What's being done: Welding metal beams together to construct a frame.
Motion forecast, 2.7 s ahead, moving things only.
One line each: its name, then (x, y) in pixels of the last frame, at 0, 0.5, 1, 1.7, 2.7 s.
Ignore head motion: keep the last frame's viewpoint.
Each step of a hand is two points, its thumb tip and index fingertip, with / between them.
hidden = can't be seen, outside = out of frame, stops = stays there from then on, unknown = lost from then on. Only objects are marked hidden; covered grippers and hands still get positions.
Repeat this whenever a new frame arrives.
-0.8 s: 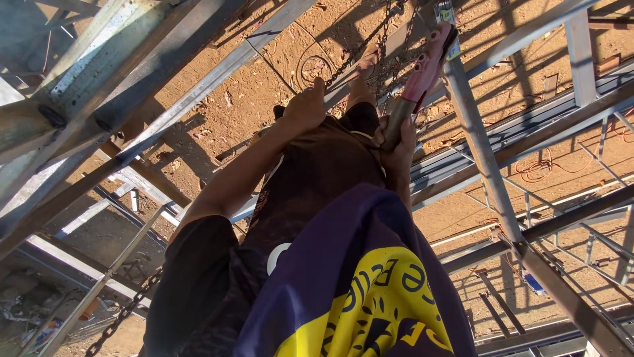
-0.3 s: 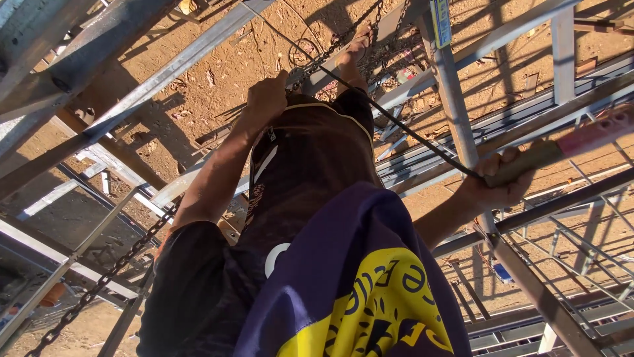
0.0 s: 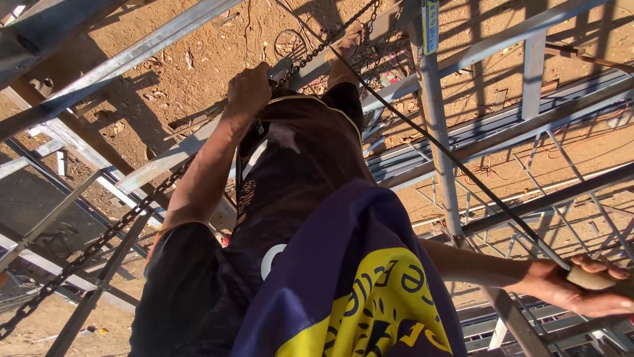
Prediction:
pink welding electrode holder with black cable: (606, 281) (484, 82) (374, 49) (395, 38) (402, 22)
left hand: (257, 82)/(268, 72) (333, 108)/(350, 86) (390, 104)/(386, 111) (385, 101)/(379, 81) (394, 89)/(385, 84)
right hand: (586, 304)/(627, 298) (443, 130)/(479, 122) (370, 107)/(390, 93) (406, 99)/(387, 77) outside/(574, 9)

